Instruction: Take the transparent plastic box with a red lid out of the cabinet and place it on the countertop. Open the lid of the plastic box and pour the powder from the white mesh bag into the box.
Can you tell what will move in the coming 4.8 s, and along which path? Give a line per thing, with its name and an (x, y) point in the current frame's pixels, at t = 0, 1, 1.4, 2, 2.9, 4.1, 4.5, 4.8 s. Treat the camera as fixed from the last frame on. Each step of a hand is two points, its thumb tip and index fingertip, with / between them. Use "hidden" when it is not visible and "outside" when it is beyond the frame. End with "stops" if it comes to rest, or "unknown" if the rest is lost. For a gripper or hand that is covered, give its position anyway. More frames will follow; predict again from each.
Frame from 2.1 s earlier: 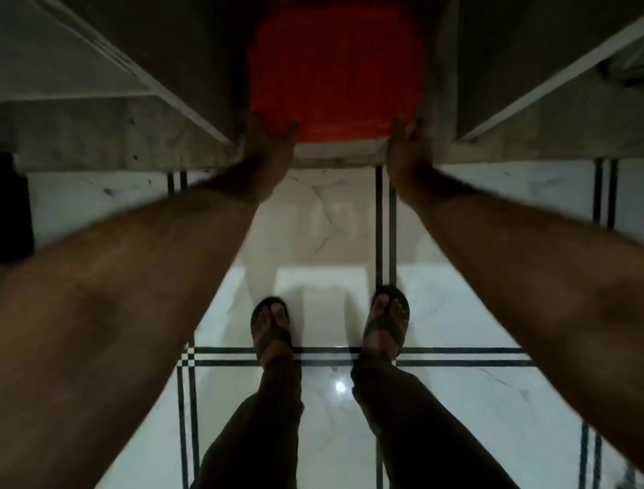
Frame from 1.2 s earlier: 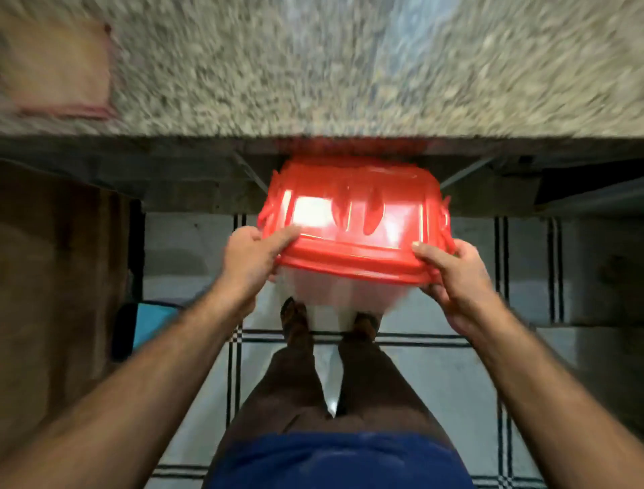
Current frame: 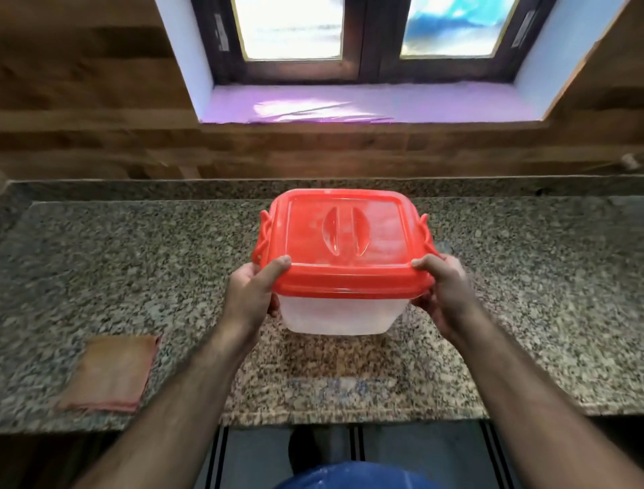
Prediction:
transparent plastic box: (342, 311) (394, 243) stops
red plastic lid: (345, 237) (340, 235) (340, 235) (336, 233) (371, 140) (446, 253) (457, 247) (457, 247)
left hand: (285, 259)/(285, 269) (249, 229)/(266, 249) (271, 267)/(275, 266) (264, 222)/(253, 224) (275, 221)/(226, 194) (369, 251)/(339, 264) (367, 250)/(341, 262) (364, 244)/(343, 256)
right hand: (412, 264)/(414, 257) (424, 217)/(411, 235) (411, 237)/(401, 246) (390, 223)/(409, 234) (444, 142)/(462, 131) (449, 313)/(440, 306) (418, 295)/(433, 294) (435, 230)/(432, 236)

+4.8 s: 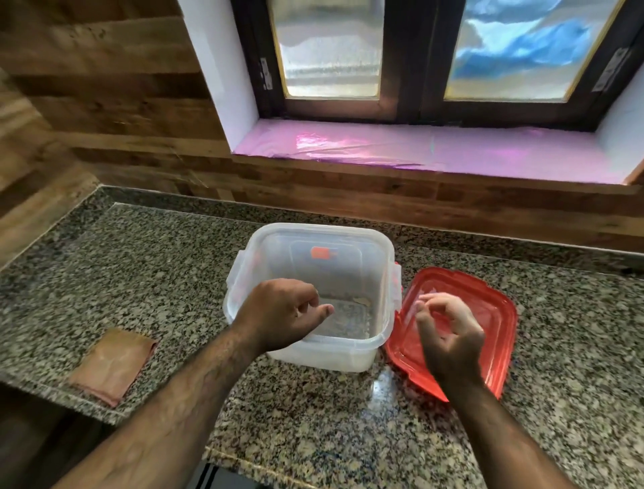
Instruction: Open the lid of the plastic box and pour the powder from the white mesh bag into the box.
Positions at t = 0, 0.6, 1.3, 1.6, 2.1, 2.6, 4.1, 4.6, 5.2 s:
white mesh zipper bag: hidden outside outside outside outside outside (168, 296) (177, 295) (180, 316)
left hand: (329, 305)/(308, 312) outside outside outside outside outside (58, 350)/(66, 357) (127, 341)/(128, 343) (124, 338)/(122, 354)
right hand: (423, 304)/(420, 311) (54, 117)/(73, 117) outside outside outside outside (64, 364)/(80, 349) (101, 326)/(113, 330) (132, 280)/(146, 295)

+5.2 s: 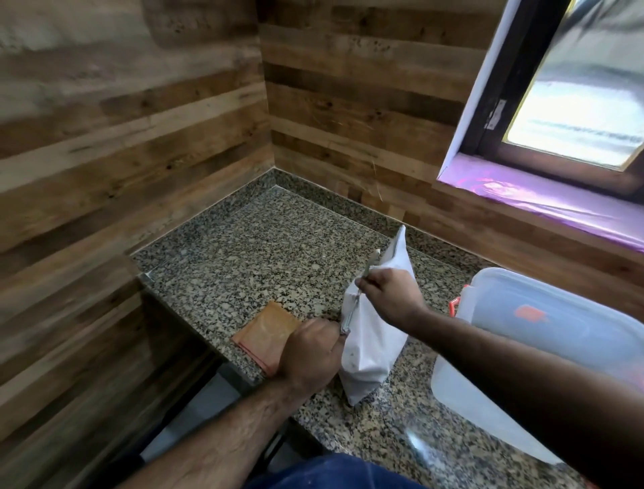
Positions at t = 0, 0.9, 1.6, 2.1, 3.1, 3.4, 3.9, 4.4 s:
white mesh zipper bag: (374, 325) (378, 312) (380, 323) (378, 317) (391, 237) (407, 223) (455, 172) (524, 206)
left hand: (338, 330)/(331, 344) (330, 341)/(317, 352) (344, 359)/(332, 360) (332, 290)/(331, 311) (371, 166)/(395, 181) (366, 173)/(377, 177) (405, 78)/(415, 78) (487, 78)/(500, 77)
right hand: (358, 278)/(369, 297) (414, 212)/(432, 225) (379, 259)/(391, 268) (395, 251)/(404, 271) (400, 152)/(422, 173) (425, 143)/(446, 176) (537, 99)/(547, 154) (605, 178)/(593, 220)

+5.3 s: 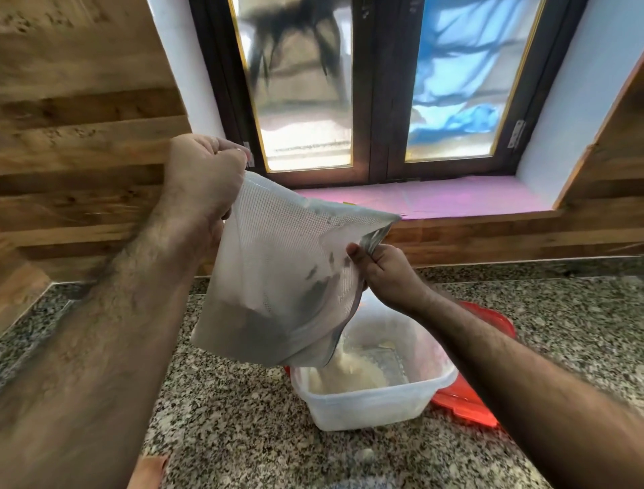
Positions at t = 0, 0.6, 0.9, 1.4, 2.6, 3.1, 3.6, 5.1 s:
white mesh zipper bag: (287, 272) (301, 279) (309, 281) (329, 291) (327, 300) (329, 305) (349, 308) (367, 309)
left hand: (236, 155)/(248, 155) (281, 159)/(293, 167) (296, 169)/(307, 181) (329, 176)/(334, 190) (214, 276)/(227, 280) (196, 267)/(227, 284) (239, 225)/(257, 257) (287, 242)/(284, 254)
right hand: (347, 242)/(355, 275) (386, 248)/(363, 276) (395, 253)/(377, 259) (378, 233)/(371, 230) (393, 228)/(389, 248) (409, 239)/(396, 256) (447, 242)/(430, 254) (492, 254)/(453, 283)

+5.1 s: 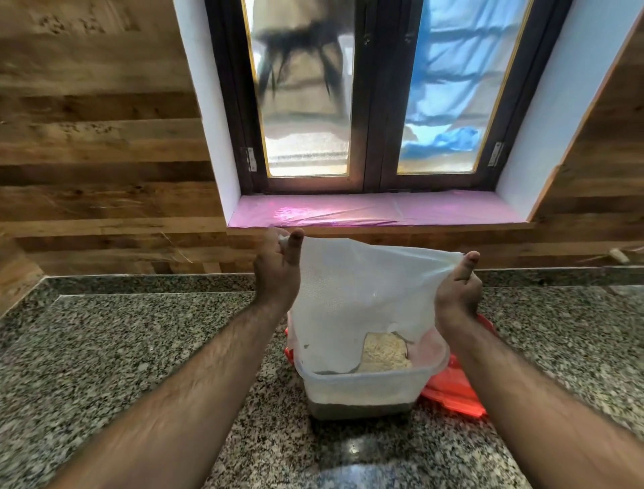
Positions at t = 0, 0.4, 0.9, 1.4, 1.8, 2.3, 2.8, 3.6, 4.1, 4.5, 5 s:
white mesh zipper bag: (364, 297) (361, 295) (361, 293) (355, 294) (352, 291) (362, 300) (361, 300) (366, 305) (358, 311) (349, 302) (349, 305)
left hand: (297, 232)/(291, 245) (263, 229)/(272, 242) (276, 224)/(279, 237) (280, 220)/(294, 232) (258, 232)/(269, 209) (289, 242)/(291, 220) (296, 243)/(273, 210) (349, 299)/(317, 228) (337, 284)/(309, 265) (333, 269)/(295, 256) (337, 273)/(303, 261)
right hand: (475, 251)/(440, 279) (416, 269)/(416, 281) (413, 306)/(420, 286) (338, 247)/(348, 242) (347, 223)/(360, 232) (349, 240)/(360, 244) (348, 241)/(361, 244) (336, 246)/(351, 242) (329, 257)/(342, 244) (374, 285)/(394, 230) (356, 301)/(385, 237)

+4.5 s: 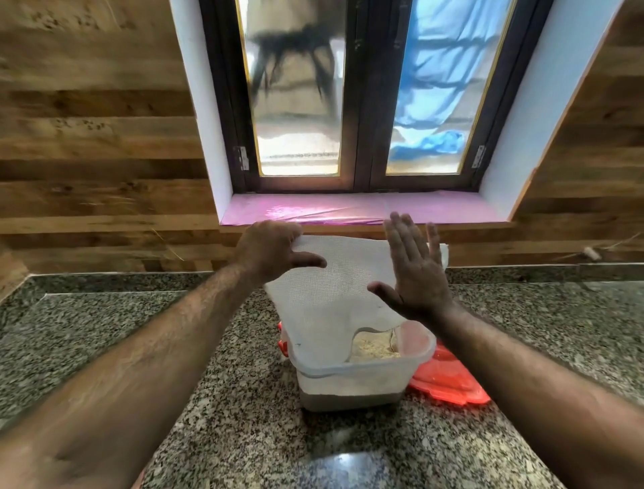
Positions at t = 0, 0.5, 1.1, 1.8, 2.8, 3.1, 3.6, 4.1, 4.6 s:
white mesh zipper bag: (342, 294) (342, 297) (349, 289) (327, 271) (327, 275) (328, 275) (330, 276) (317, 273) (312, 254)
left hand: (326, 263)/(290, 250) (330, 267)/(297, 255) (321, 255)/(286, 244) (302, 214)/(271, 230) (333, 226)/(301, 228) (335, 222)/(291, 227) (338, 237)/(310, 217) (320, 229)/(288, 224) (309, 199)/(284, 218)
right hand: (366, 278)/(384, 226) (348, 293)/(376, 233) (373, 262)/(405, 250) (416, 222)/(392, 263) (423, 235)/(389, 254) (420, 239)/(403, 247) (353, 208)/(382, 201) (367, 188)/(374, 190) (376, 208)/(410, 200)

